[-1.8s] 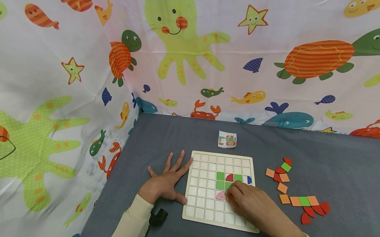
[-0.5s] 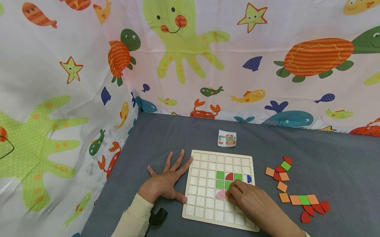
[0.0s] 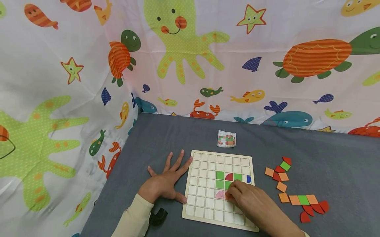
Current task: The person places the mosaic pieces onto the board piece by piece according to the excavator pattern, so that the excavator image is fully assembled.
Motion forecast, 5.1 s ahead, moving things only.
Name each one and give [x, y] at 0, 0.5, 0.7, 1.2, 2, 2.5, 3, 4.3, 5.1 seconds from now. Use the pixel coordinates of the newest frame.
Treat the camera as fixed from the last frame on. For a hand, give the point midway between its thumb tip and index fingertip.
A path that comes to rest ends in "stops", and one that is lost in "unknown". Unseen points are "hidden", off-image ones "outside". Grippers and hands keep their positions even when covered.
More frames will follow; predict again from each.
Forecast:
orange square tile: [281, 187] [281, 187] [281, 187] [281, 187] [281, 187] [281, 185] [275, 185] [241, 195] [239, 197]
right hand: [228, 196] [240, 191] [250, 188] [272, 186] [283, 190] [281, 191] [275, 189] [243, 198] [239, 199]

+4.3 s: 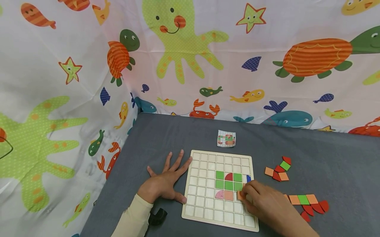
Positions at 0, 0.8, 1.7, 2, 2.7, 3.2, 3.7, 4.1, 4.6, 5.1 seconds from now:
right hand: [243, 198] [239, 199] [238, 199] [239, 199] [262, 184] [275, 182] [278, 183] [276, 181] [274, 178] [273, 179]

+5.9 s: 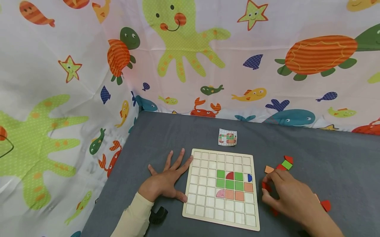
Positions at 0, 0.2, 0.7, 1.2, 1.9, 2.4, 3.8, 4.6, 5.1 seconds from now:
red quarter-circle tile: [265, 186] [262, 191] [253, 196] [251, 197] stops
right hand: [265, 188] [260, 192] [252, 197] [248, 198] [248, 199] [246, 199] [251, 197] [271, 195] [270, 204]

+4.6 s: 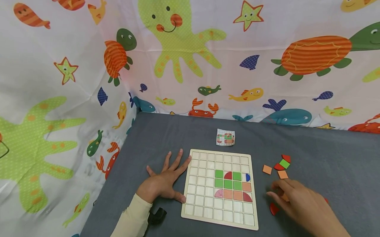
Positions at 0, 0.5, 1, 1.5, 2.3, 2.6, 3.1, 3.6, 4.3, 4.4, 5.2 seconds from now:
red quarter-circle tile: [274, 209] [274, 209] [273, 208] [272, 206] [244, 198] [235, 201] [219, 206] [218, 205] stops
right hand: [269, 194] [268, 203] [268, 210] [267, 209] [244, 201] [234, 203] [221, 208] [218, 206] stops

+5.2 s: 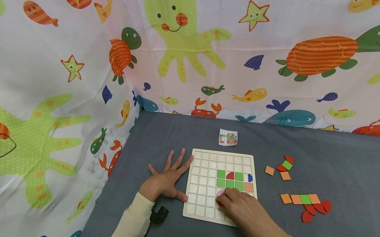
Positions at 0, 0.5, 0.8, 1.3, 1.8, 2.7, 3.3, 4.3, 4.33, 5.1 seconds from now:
orange square tile: [270, 170] [270, 170] [270, 170] [270, 170] [270, 170] [270, 170] [269, 170] [270, 171] [270, 171] [256, 178]
right hand: [219, 204] [219, 204] [219, 204] [238, 193] [260, 182] [271, 173] [267, 171] [267, 171] [267, 171] [252, 180]

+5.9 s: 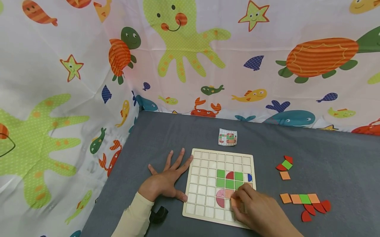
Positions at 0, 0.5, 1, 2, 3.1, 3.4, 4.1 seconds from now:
right hand: [234, 202] [229, 204] [227, 206] [227, 205] [265, 180] [281, 177] [283, 177]

